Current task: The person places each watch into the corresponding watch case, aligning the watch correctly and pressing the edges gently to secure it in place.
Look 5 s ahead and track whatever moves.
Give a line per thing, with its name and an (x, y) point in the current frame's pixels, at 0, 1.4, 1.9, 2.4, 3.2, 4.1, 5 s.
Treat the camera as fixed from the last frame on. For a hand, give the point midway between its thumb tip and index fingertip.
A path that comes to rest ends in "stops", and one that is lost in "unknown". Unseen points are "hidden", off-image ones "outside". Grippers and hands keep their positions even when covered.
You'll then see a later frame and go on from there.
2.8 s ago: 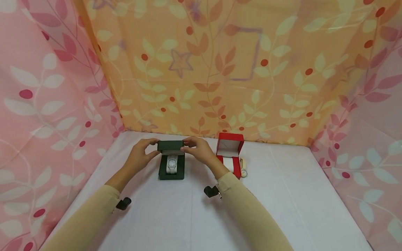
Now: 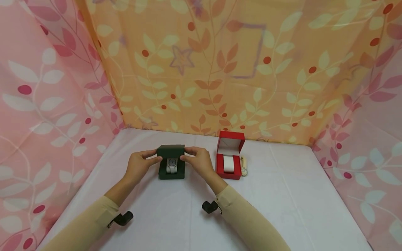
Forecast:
left hand: (158, 154) (160, 156) (160, 157) (161, 158) (162, 159) (162, 160) (161, 162)
right hand: (180, 153) (181, 156) (182, 156) (182, 157) (183, 158) (182, 160) (184, 165)

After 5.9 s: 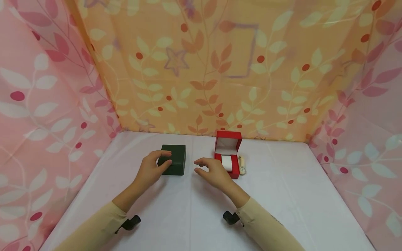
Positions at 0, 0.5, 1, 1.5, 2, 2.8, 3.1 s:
left hand: (169, 159) (183, 162) (200, 166) (210, 167) (217, 164) (223, 163) (224, 163)
right hand: (193, 168) (202, 167) (217, 166) (228, 165) (239, 164) (249, 168) (249, 169)

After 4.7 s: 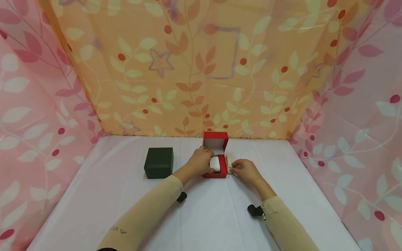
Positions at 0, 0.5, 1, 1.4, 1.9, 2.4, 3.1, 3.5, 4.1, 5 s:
gold watch with cream strap: (229, 169) (229, 168) (231, 166) (231, 165) (229, 163) (228, 161) (221, 160) (219, 160) (217, 157) (213, 153)
right hand: (231, 169) (231, 169) (233, 166) (232, 165) (232, 163) (229, 161) (222, 158) (219, 158) (219, 157) (218, 162)

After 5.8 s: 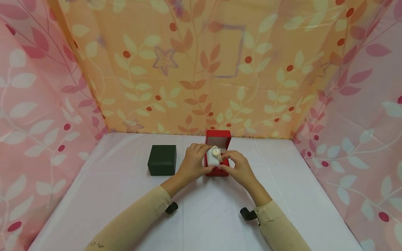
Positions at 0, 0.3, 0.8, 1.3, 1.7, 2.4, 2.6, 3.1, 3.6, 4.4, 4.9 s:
white watch cushion: (212, 158) (212, 158) (212, 159) (210, 160) (207, 165) (203, 167) stops
gold watch with cream strap: (216, 152) (216, 153) (216, 153) (215, 155) (212, 160) (208, 162) stops
left hand: (212, 158) (211, 158) (210, 160) (207, 161) (204, 167) (200, 170) stops
right hand: (219, 164) (219, 165) (220, 166) (218, 168) (214, 173) (210, 175) (210, 175) (209, 175) stops

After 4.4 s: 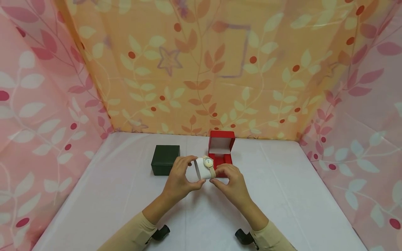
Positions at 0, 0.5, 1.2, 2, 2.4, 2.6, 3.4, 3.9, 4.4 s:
white watch cushion: (204, 169) (204, 168) (208, 173) (211, 174) (210, 175) (210, 175) (211, 177) stops
gold watch with cream strap: (208, 163) (208, 162) (213, 168) (215, 171) (214, 172) (214, 173) (213, 175) stops
left hand: (200, 171) (200, 170) (204, 174) (207, 176) (207, 177) (206, 178) stops

